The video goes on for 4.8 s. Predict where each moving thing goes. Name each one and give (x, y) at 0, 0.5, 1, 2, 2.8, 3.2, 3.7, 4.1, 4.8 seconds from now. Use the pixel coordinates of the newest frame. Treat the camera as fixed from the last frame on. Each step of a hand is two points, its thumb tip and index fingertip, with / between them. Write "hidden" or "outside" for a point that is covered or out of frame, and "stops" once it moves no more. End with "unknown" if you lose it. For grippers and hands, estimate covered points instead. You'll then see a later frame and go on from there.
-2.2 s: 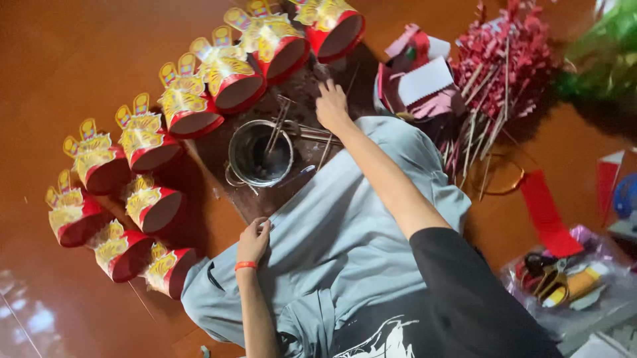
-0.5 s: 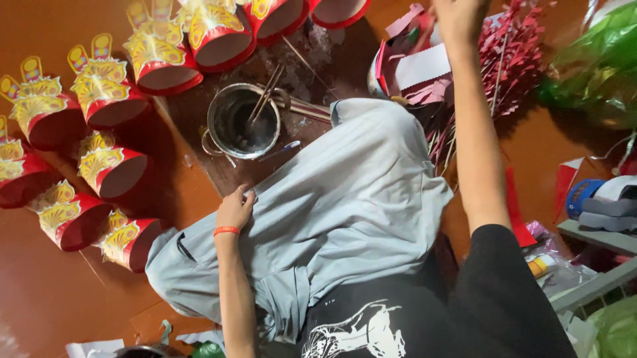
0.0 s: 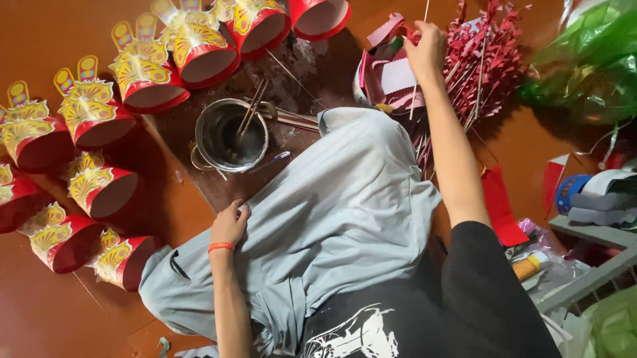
thin wooden stick: (419, 62) (428, 82) (250, 193) (232, 209) (223, 187) (243, 185) (247, 175) (260, 166) (287, 166)
red fringed paper strip: (409, 38) (414, 40) (266, 182) (231, 190) (215, 184) (226, 188) (227, 180) (223, 181) (220, 189)
left hand: (248, 207)/(243, 201) (243, 207)/(240, 199) (211, 222)/(208, 207) (211, 194)/(226, 184) (228, 204)/(217, 189) (241, 208)/(214, 188) (239, 196)/(239, 190) (232, 191)/(228, 184) (228, 193)/(227, 184)
right hand: (406, 42)/(417, 21) (414, 37)/(413, 31) (265, 210)/(258, 207) (237, 228)/(226, 222) (208, 192)/(207, 178) (234, 189)/(226, 178) (237, 175)/(231, 173) (258, 151)/(256, 147) (270, 160)/(272, 166)

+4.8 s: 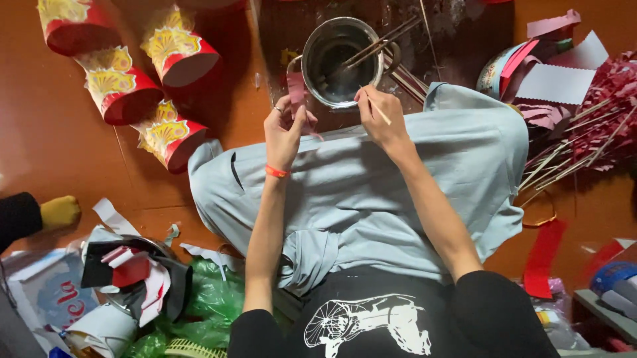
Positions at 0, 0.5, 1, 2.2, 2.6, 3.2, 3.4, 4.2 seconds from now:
thin wooden stick: (376, 107) (374, 152) (368, 156) (331, 144) (334, 140) (329, 133) (333, 127) (341, 132)
red fringed paper strip: (299, 99) (302, 103) (311, 106) (322, 108) (320, 111) (312, 111) (312, 109) (300, 120)
left hand: (304, 108)/(307, 98) (307, 108)/(314, 106) (313, 111)/(321, 110) (324, 122)/(333, 120) (325, 124)/(334, 122) (317, 123)/(318, 105) (313, 122)/(309, 97) (293, 122)/(297, 110)
right hand: (363, 93)/(359, 100) (364, 134)/(360, 135) (360, 141)/(355, 137) (352, 113)/(339, 112) (328, 102)/(323, 103) (322, 102)/(315, 98) (325, 98)/(315, 100) (335, 132)/(318, 121)

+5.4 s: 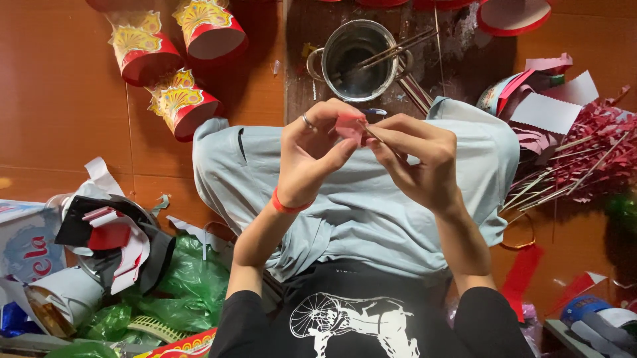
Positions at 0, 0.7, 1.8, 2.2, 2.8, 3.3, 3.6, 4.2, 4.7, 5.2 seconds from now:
thin wooden stick: (383, 144) (380, 146) (378, 148) (379, 151) (381, 159) (378, 163) (379, 156) (371, 148) (371, 141) (359, 149)
red fringed paper strip: (350, 128) (342, 131) (359, 121) (354, 126) (360, 131) (349, 145) (343, 142) (338, 137) (341, 127) (335, 129)
left hand: (356, 139)/(356, 120) (361, 143)/(349, 128) (349, 137)/(349, 129) (353, 137)/(348, 131) (355, 139)/(355, 131) (347, 151)/(346, 143) (342, 149)/(347, 140) (345, 144)/(353, 133) (342, 139)/(351, 128) (338, 137)/(346, 122)
right hand: (370, 138)/(365, 127) (365, 139)/(364, 126) (374, 144)/(367, 129) (372, 152)/(372, 125) (379, 159)/(369, 136) (377, 167)/(364, 148) (378, 163)/(363, 144) (380, 155)/(364, 142) (375, 146)/(368, 129) (367, 150)/(357, 137)

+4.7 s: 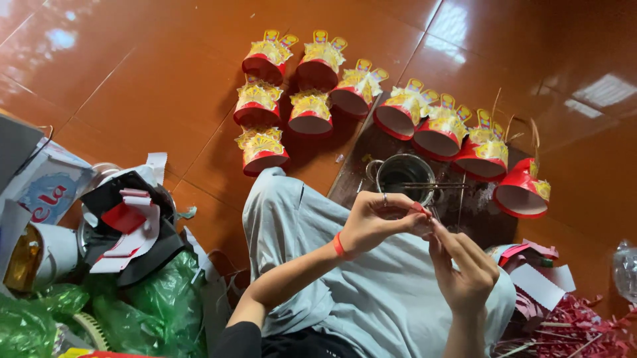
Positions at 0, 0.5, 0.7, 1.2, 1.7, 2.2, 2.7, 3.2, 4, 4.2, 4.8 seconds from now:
thin wooden stick: (436, 227) (431, 226) (429, 216) (440, 205) (441, 210) (440, 218) (443, 219) (446, 218) (449, 219) (439, 226) (436, 228)
red fringed paper strip: (419, 210) (418, 208) (420, 196) (429, 182) (430, 180) (429, 182) (431, 187) (429, 184) (431, 186) (430, 191) (438, 196)
left hand: (417, 217)/(425, 213) (418, 213)/(425, 207) (416, 205)/(421, 197) (425, 194)/(427, 187) (429, 192)/(431, 185) (431, 194)/(432, 176) (432, 195)/(433, 179) (426, 197)/(429, 183) (428, 199)/(430, 189) (428, 198)/(436, 170) (425, 201)/(434, 205)
right hand: (435, 232)/(440, 217) (433, 231)/(437, 216) (428, 221)/(433, 206) (437, 207)/(443, 192) (434, 210)/(444, 198) (438, 221)/(434, 210) (438, 221)/(441, 209) (446, 220)/(445, 209) (454, 219)/(450, 213) (445, 227)/(438, 223) (445, 230)/(438, 224)

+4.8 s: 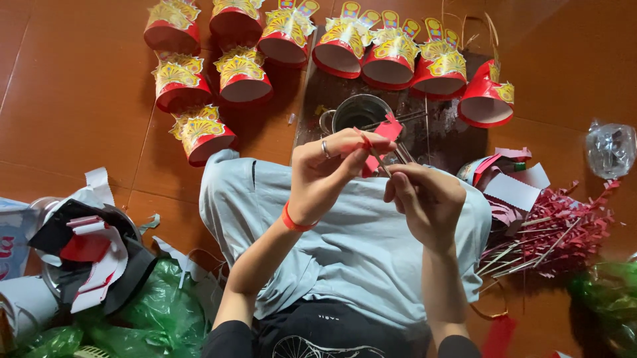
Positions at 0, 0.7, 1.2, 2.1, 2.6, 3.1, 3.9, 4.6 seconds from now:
thin wooden stick: (388, 174) (391, 176) (391, 175) (389, 175) (389, 171) (391, 171) (383, 166) (333, 179)
red fringed paper strip: (378, 143) (360, 150) (351, 148) (354, 148) (348, 150) (350, 147) (345, 146) (285, 148)
left hand: (365, 153)/(376, 154) (357, 152)/(365, 146) (355, 146)/(363, 152) (354, 154)/(369, 144) (357, 156)/(363, 152) (359, 158)/(364, 152) (353, 159)/(356, 149) (287, 164)/(294, 156)
right hand: (397, 175)/(389, 169) (399, 173)/(392, 169) (396, 173)/(393, 166) (394, 178)/(399, 169) (392, 176)/(397, 168) (392, 174)/(399, 166) (383, 167)/(388, 159) (340, 182)/(333, 184)

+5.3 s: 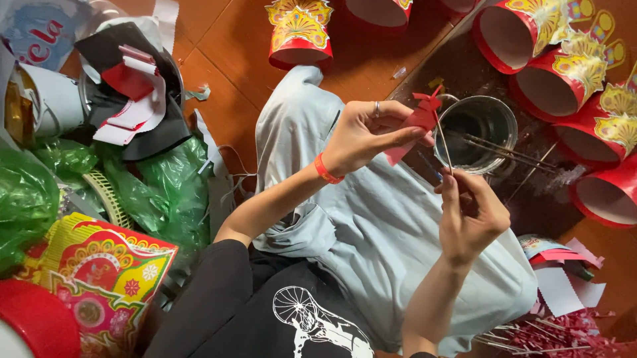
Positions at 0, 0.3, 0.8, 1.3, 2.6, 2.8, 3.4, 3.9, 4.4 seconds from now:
thin wooden stick: (449, 164) (451, 165) (447, 164) (446, 162) (454, 173) (447, 176) (451, 179) (454, 171) (447, 171)
red fringed paper strip: (418, 122) (418, 122) (415, 125) (417, 128) (456, 106) (442, 116) (436, 129) (439, 127) (427, 131)
left hand: (415, 131)/(423, 124) (417, 132)/(424, 125) (416, 133)/(426, 124) (419, 135)/(428, 128) (431, 134)/(438, 132) (431, 143)/(439, 138) (430, 148)/(437, 147) (432, 150)/(439, 147) (425, 149)/(431, 143)
right hand: (449, 173)/(451, 169) (450, 172)/(454, 167) (449, 172)/(457, 163) (446, 168)/(457, 160) (448, 193)/(439, 180) (442, 194)/(440, 177) (451, 191)/(451, 177) (452, 188)/(461, 176) (449, 187)/(456, 175)

